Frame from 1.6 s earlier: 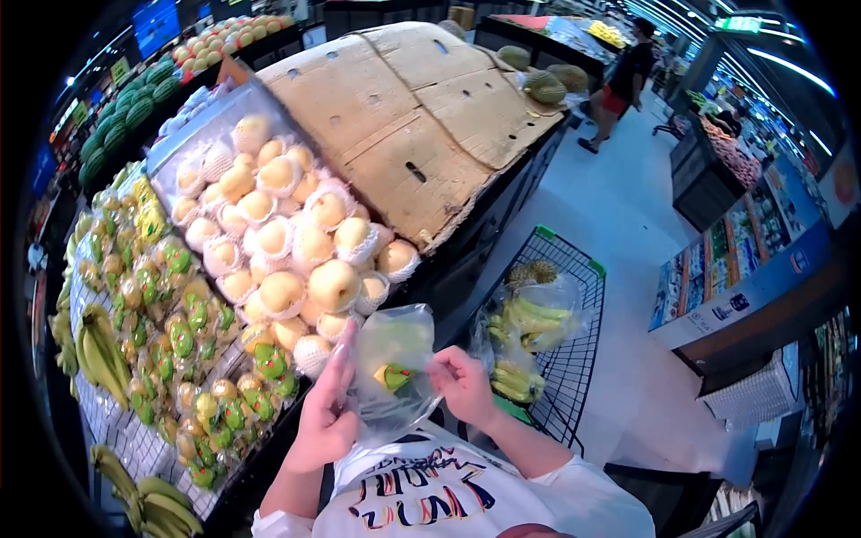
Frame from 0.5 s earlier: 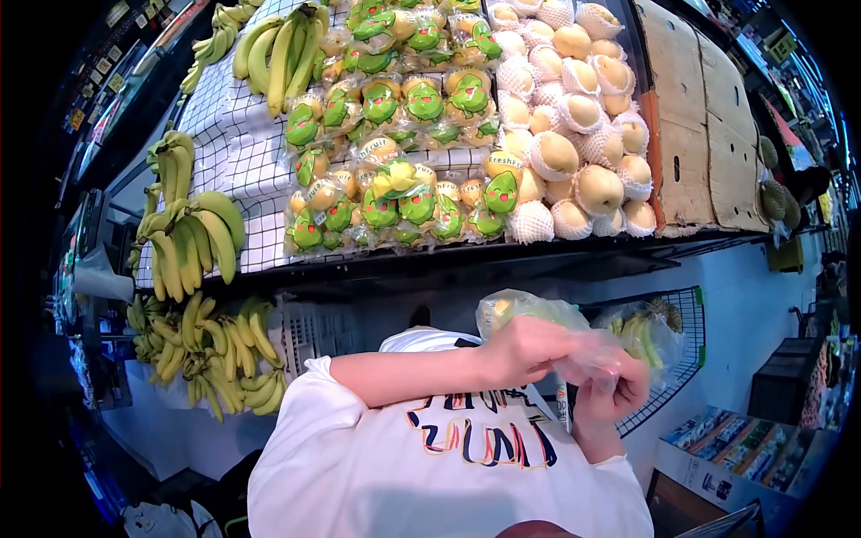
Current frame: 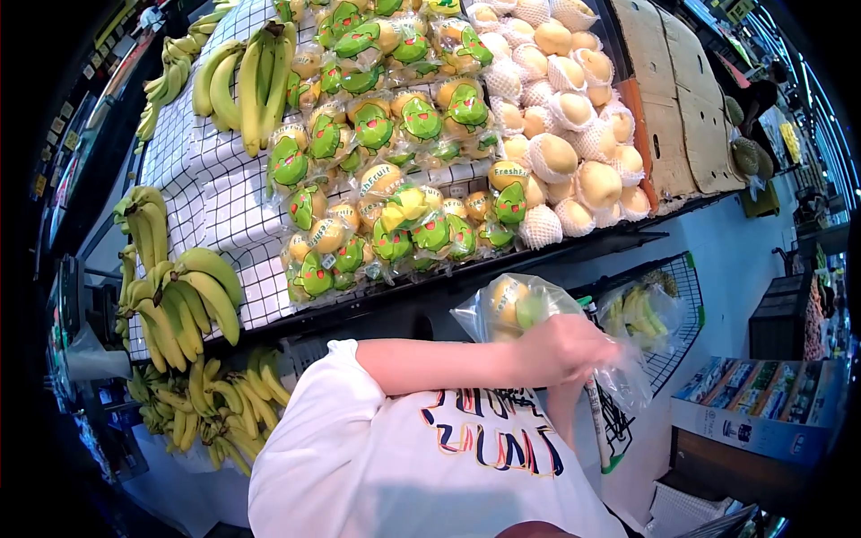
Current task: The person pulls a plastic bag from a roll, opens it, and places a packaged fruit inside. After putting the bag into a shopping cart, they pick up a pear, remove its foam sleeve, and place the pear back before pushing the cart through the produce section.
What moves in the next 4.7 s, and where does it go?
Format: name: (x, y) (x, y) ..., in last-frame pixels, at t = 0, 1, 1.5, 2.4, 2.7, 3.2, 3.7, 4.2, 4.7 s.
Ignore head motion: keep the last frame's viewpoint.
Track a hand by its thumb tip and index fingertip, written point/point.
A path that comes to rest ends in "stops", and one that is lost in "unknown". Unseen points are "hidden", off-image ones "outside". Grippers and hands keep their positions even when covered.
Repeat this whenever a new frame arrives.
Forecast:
clear plastic bag with packaged fruit: (522, 309) (561, 323) (694, 328) (653, 354) (619, 346) (621, 344) (608, 343) (602, 344) (614, 341)
black shopping cart with green trim: (643, 336) (643, 336) (643, 336) (643, 347) (625, 339) (605, 339) stops
left hand: (594, 358)/(614, 357) (587, 344)/(585, 340) (676, 387)/(690, 363) (637, 346)/(639, 336) (614, 349)/(620, 329) (601, 354)/(605, 348) (596, 349)/(597, 346) (589, 345)/(587, 345) (602, 348)/(600, 345)
right hand: (543, 359)/(574, 336) (521, 363)/(571, 319) (646, 328)/(668, 300) (658, 348)/(655, 346) (621, 352)/(619, 353) (618, 346)/(618, 343) (618, 362)/(611, 369) (616, 362)/(599, 363) (594, 365)/(587, 374)

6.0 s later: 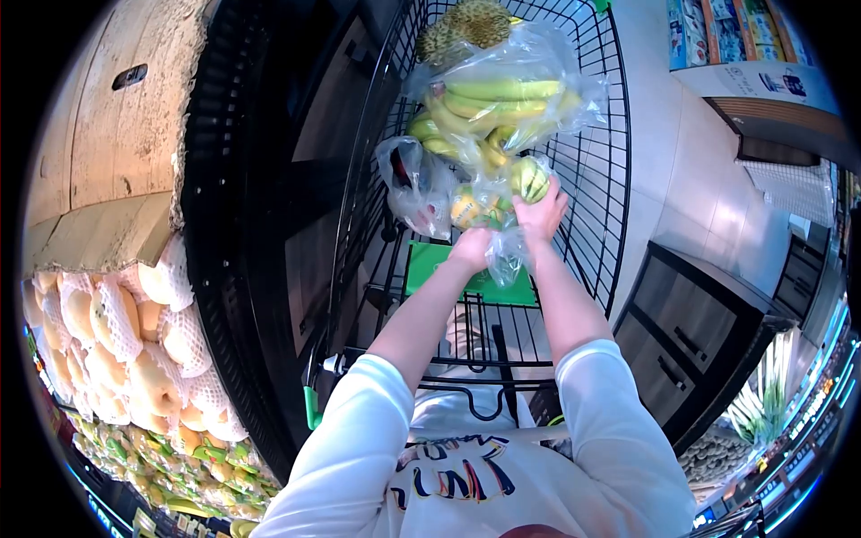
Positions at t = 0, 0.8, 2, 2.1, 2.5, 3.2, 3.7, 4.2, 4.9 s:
black shopping cart with green trim: (495, 182) (495, 182) (504, 196) (506, 199) (502, 262) (472, 279) (457, 295) (421, 426) (452, 372)
left hand: (496, 250)/(498, 240) (472, 240)/(465, 237) (421, 307)/(414, 303) (410, 353)/(400, 351) (344, 490)/(349, 494) (376, 415)/(375, 411) (379, 423)/(380, 412) (383, 505)/(372, 509) (426, 443)/(423, 435)
right hand: (519, 199)/(552, 176) (516, 191)/(550, 170) (512, 374)/(510, 360) (509, 386)/(510, 371) (503, 430)/(512, 411) (514, 425)/(526, 413) (514, 429)/(523, 415) (503, 431)/(519, 419) (511, 429)/(525, 422)

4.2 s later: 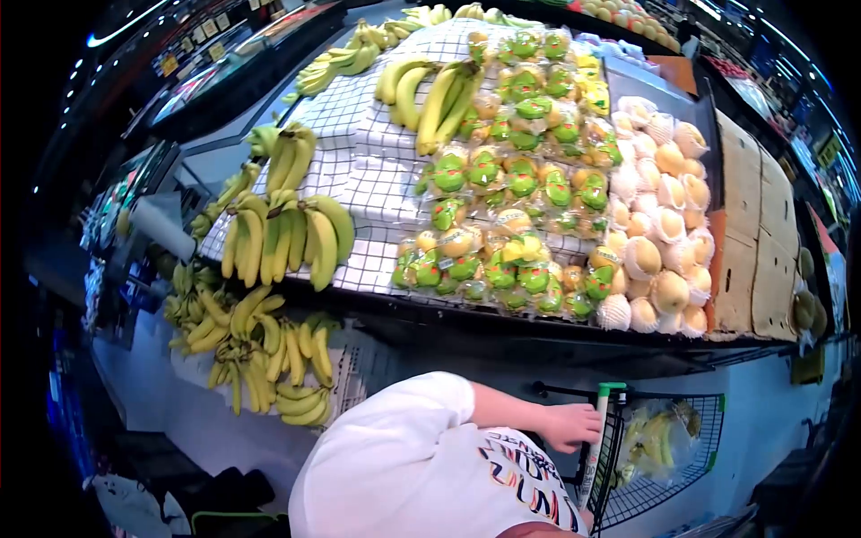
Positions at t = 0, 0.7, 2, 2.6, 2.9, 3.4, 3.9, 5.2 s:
black shopping cart with green trim: (652, 451) (640, 456) (675, 472) (700, 481) (710, 485) (720, 479) (725, 459) (726, 434)
left hand: (574, 448)/(591, 441) (565, 463)/(571, 459) (600, 473)/(603, 467) (640, 485)/(642, 477) (660, 484)/(661, 478) (672, 480)/(673, 474) (676, 476)/(678, 470) (683, 447)/(684, 443)
right hand: (572, 507)/(578, 512) (567, 512)/(571, 518) (577, 531)/outside (622, 536)/outside (646, 534)/(646, 535) (660, 527)/(661, 529) (661, 515)/(661, 519) (668, 498)/(666, 503)

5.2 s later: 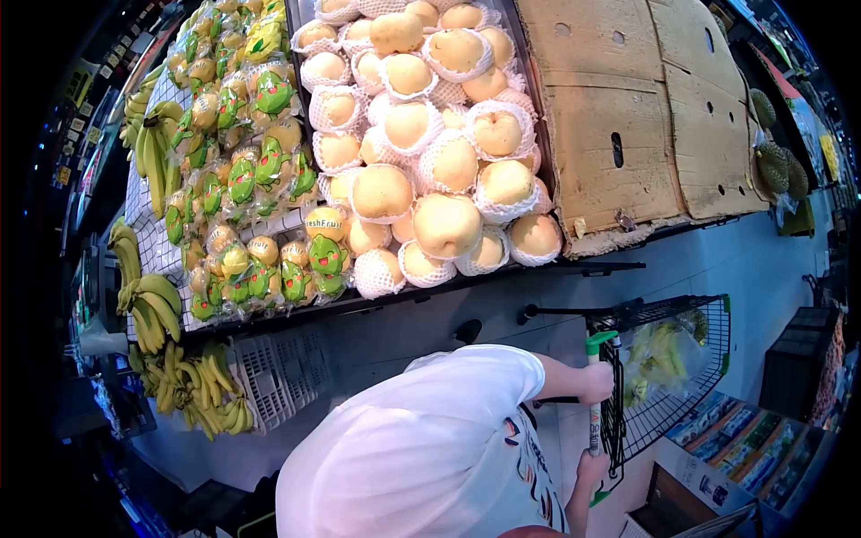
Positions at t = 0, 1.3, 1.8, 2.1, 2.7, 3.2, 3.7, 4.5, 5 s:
black shopping cart with green trim: (655, 377) (637, 382) stops
yellow pear in white foam sleeve: (382, 194) (384, 190) (388, 194) (346, 168) (402, 308) (416, 325) (428, 343) (431, 328) (434, 328)
left hand: (585, 397)/(587, 392) (375, 226)/(346, 173) (374, 220)/(360, 171) (335, 193)/(315, 158) (384, 371)/(359, 261) (413, 366)/(359, 296) (408, 361)/(384, 363) (405, 383)/(406, 290) (416, 382)/(401, 290)
right hand: (589, 451)/(589, 456) (508, 424)/(516, 420) (507, 385)/(507, 381) (489, 347)/(492, 341) (354, 365)/(408, 311) (427, 350)/(434, 339) (417, 382)/(454, 311) (452, 337)/(448, 306) (461, 341)/(459, 314)

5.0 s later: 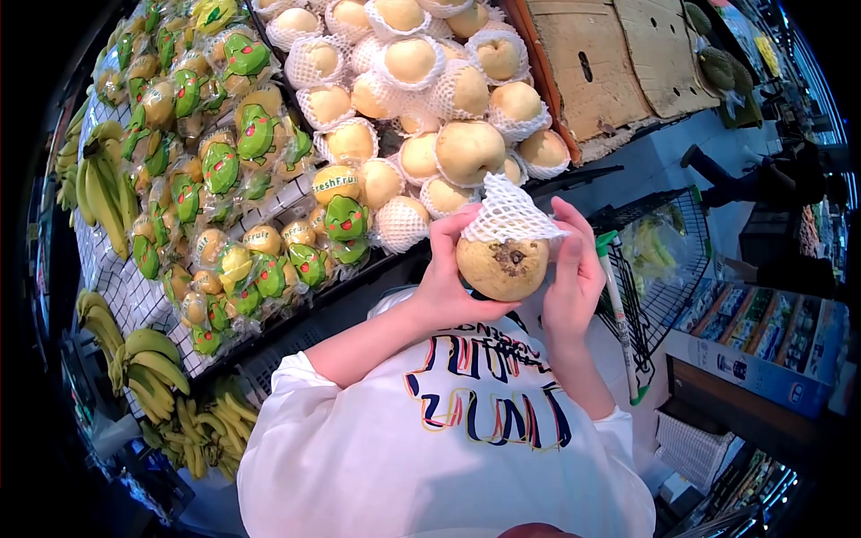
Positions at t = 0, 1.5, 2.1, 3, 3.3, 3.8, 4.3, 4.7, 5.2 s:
yellow pear in white foam sleeve: (504, 250) (470, 226) (484, 223) (470, 216) (457, 204) (468, 221) (430, 180) (389, 125) (392, 136)
left hand: (515, 306)/(472, 216) (412, 217)/(496, 211) (431, 197)/(505, 206) (432, 222)/(457, 190) (453, 229)/(419, 181) (471, 271)/(427, 185) (423, 196)/(385, 167) (402, 234)/(378, 192) (429, 258)/(430, 255)
right hand: (575, 236)/(548, 219) (491, 295)/(499, 285) (513, 275)/(520, 253) (526, 220)/(533, 218) (496, 238)/(501, 234) (479, 255)/(497, 181) (408, 220)/(434, 143) (367, 158)/(385, 88) (384, 169)/(390, 110)

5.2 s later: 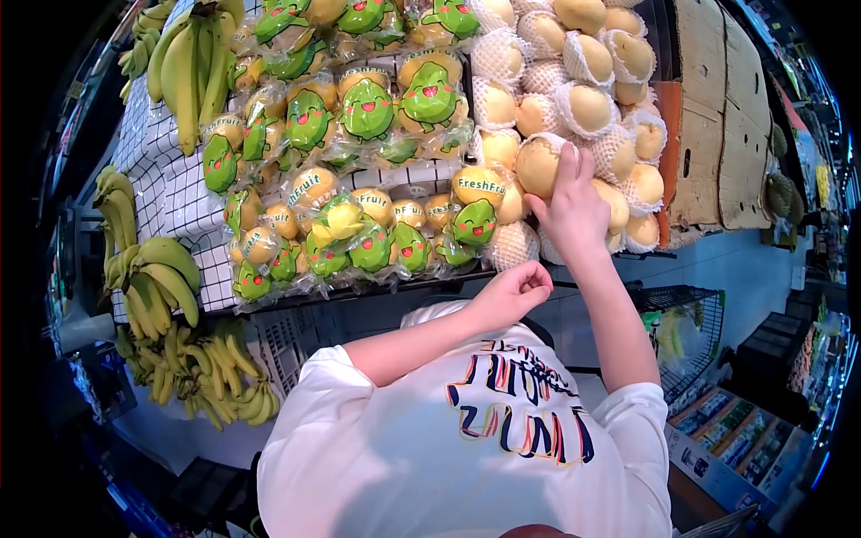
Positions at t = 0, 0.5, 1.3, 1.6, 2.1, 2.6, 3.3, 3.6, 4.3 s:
black shopping cart with green trim: (683, 339) (683, 339) (683, 339) (683, 339) (683, 339) (683, 339) (683, 339) (683, 339) (672, 374)
yellow fruit in green cartoon FreshFruit wrapper: (476, 207) (475, 206) (471, 206) (435, 208) stops
left hand: (548, 293)/(547, 290) (520, 312)/(522, 303) (517, 313)/(514, 306) (517, 308)/(516, 298) (549, 304)/(555, 274) (631, 420)/(685, 318) (627, 414)/(666, 345) (605, 451)/(641, 425) (435, 361)/(426, 363)
right hand: (538, 196)/(571, 149) (472, 233)/(503, 228) (477, 219)/(490, 233) (442, 220)/(457, 229) (586, 255)/(585, 239) (666, 297)/(619, 269) (676, 358)/(659, 307) (648, 377)/(631, 355) (624, 417)/(627, 416)

